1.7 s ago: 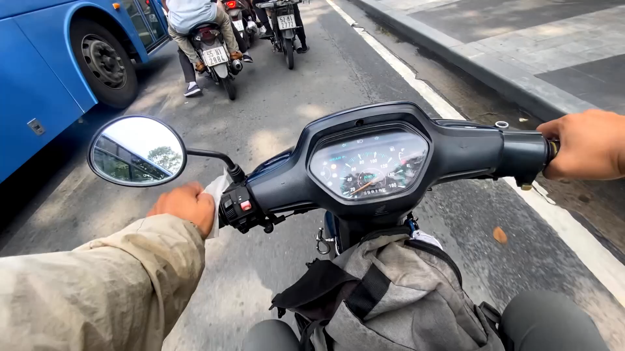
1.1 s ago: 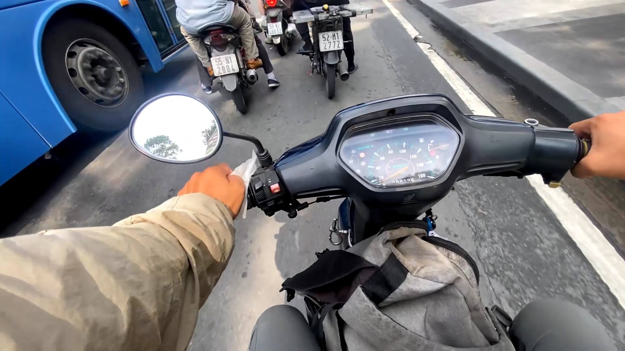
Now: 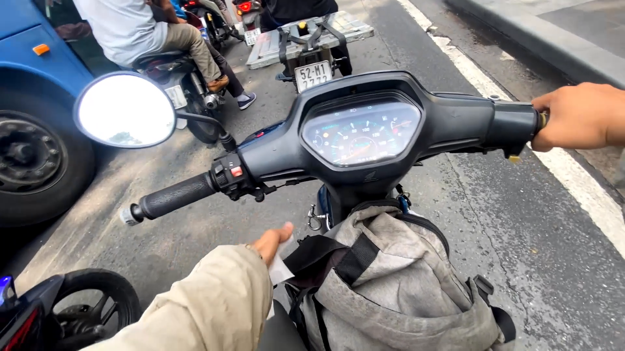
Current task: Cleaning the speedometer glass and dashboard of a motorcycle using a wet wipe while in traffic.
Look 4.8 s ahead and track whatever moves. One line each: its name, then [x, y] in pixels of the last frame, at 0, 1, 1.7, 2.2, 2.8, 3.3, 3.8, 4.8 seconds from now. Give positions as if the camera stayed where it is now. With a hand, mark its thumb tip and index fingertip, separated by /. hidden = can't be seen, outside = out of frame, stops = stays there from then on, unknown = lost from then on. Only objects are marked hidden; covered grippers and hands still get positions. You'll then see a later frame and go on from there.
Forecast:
white wet wipe: [279, 268] [261, 275] [232, 268] [272, 241] [299, 177] [295, 178] [284, 173] [314, 181]
grey backpack with dark brown flap: [391, 283] [398, 256] [398, 241] [394, 250] [389, 254] [385, 246] [397, 219] [377, 261]
dark motorcycle with speedometer: [360, 132] [323, 104] stops
left hand: [267, 216]/[266, 226] [282, 250]/[280, 256] [261, 210]/[290, 203] [293, 190]/[310, 211] [312, 167]/[317, 184] [302, 157]/[298, 174] [313, 152]/[327, 155] [312, 176]/[291, 183]
right hand: [543, 151]/[534, 129] [439, 220]/[458, 220] [507, 176]/[486, 197] [492, 184]/[463, 218] [410, 184]/[427, 158] [398, 192]/[385, 200] [522, 126]/[507, 95] [384, 172]/[390, 183]

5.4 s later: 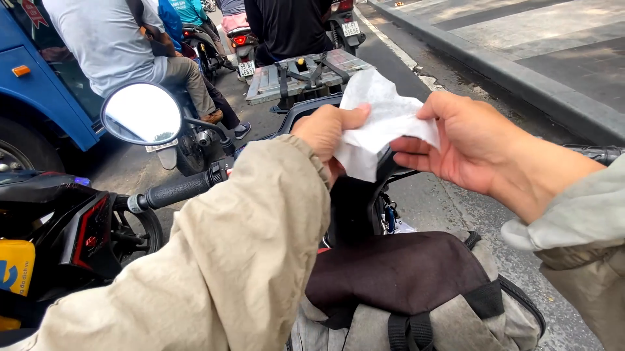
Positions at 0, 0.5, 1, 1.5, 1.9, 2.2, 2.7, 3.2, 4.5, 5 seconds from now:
white wet wipe: [381, 119] [403, 111] [408, 120] [351, 86] [367, 92] [330, 129] [339, 147] [334, 137] [350, 162] [381, 153]
left hand: [369, 105]/[371, 114] [349, 124]/[347, 111] [348, 119]/[357, 107] [337, 75]/[340, 80] [353, 87]/[347, 72] [444, 189]/[466, 114] [566, 225]/[559, 160] [362, 148]/[335, 121] [394, 193]/[355, 142] [420, 194]/[389, 136]
right hand: [418, 112]/[397, 114] [293, 171]/[275, 129] [313, 202]/[266, 124] [347, 116]/[385, 20] [375, 83]/[372, 99] [362, 124]/[360, 99] [351, 119]/[358, 119] [408, 110]/[406, 103] [515, 168]/[492, 144] [517, 169]/[490, 147]

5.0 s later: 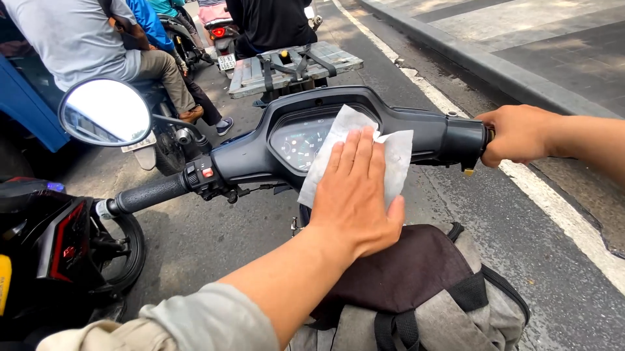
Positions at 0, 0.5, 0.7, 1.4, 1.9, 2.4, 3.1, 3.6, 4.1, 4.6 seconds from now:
white wet wipe: [356, 156] [342, 151] [352, 145] [339, 171] [347, 152] [330, 151] [336, 145] [349, 153] [295, 168] [303, 158]
left hand: [396, 198]/[364, 138] [393, 173]/[353, 118] [398, 179]/[368, 121] [382, 211]/[349, 147] [389, 189]/[361, 128] [372, 162]/[345, 113] [384, 166]/[348, 113] [409, 187]/[364, 127] [350, 193]/[294, 144] [368, 171]/[306, 131]
right hand: [493, 168]/[467, 146] [497, 151]/[476, 131] [485, 135]/[470, 120] [488, 141]/[467, 117] [488, 141]/[478, 125] [490, 144]/[474, 121] [487, 144]/[471, 122] [488, 143]/[469, 120] [486, 143]/[471, 124] [487, 145]/[475, 126]

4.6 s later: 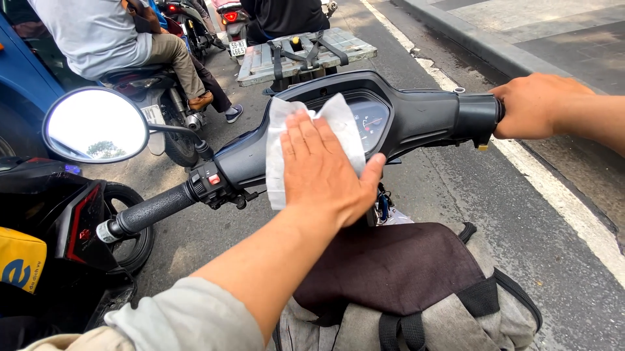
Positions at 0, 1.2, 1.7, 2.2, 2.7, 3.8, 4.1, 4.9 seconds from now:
white wet wipe: [312, 144] [341, 167] [359, 130] [337, 161] [370, 138] [322, 162] [338, 152] [368, 152]
left hand: [381, 160]/[317, 116] [379, 223]/[360, 153] [422, 152]/[365, 96] [380, 204]/[340, 141] [428, 167]/[377, 108] [372, 196]/[324, 139] [397, 177]/[334, 127] [420, 193]/[383, 128]
right hand: [508, 136]/[495, 115] [504, 140]/[484, 109] [505, 135]/[483, 109] [511, 136]/[496, 116] [516, 138]/[499, 119] [517, 138]/[495, 115] [513, 137]/[499, 119] [517, 137]/[502, 123]

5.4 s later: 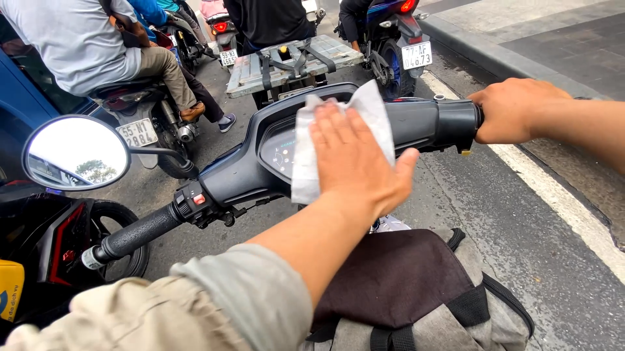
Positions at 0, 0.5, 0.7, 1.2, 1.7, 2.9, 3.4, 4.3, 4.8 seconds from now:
white wet wipe: [342, 139] [291, 158] [323, 142] [306, 185] [313, 171] [341, 189] [333, 183] [340, 154] [313, 154]
left hand: [403, 146]/[338, 105] [345, 182]/[297, 134] [386, 148]/[320, 109] [331, 235]/[324, 167] [356, 204]/[328, 146] [287, 196]/[311, 157] [278, 190]/[309, 151] [382, 201]/[365, 134] [376, 167]/[329, 115]

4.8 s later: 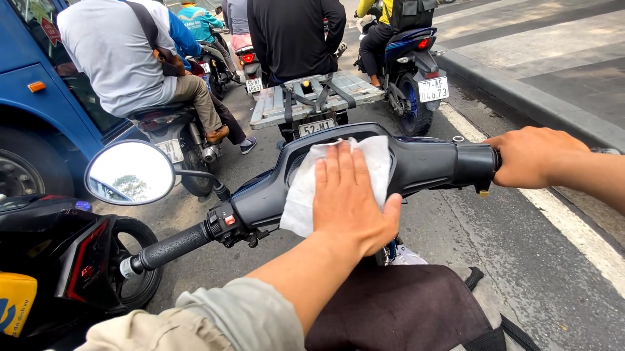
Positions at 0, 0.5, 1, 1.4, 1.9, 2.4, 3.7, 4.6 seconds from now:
white wet wipe: [337, 182] [328, 188] [399, 157] [394, 163] [276, 189] [345, 185] [341, 212] [323, 193]
left hand: [395, 197]/[352, 148] [382, 215]/[349, 164] [465, 178]/[425, 134] [435, 116]/[414, 124] [288, 138]/[277, 160] [396, 201]/[347, 159] [372, 255]/[340, 199] [370, 208]/[325, 168]

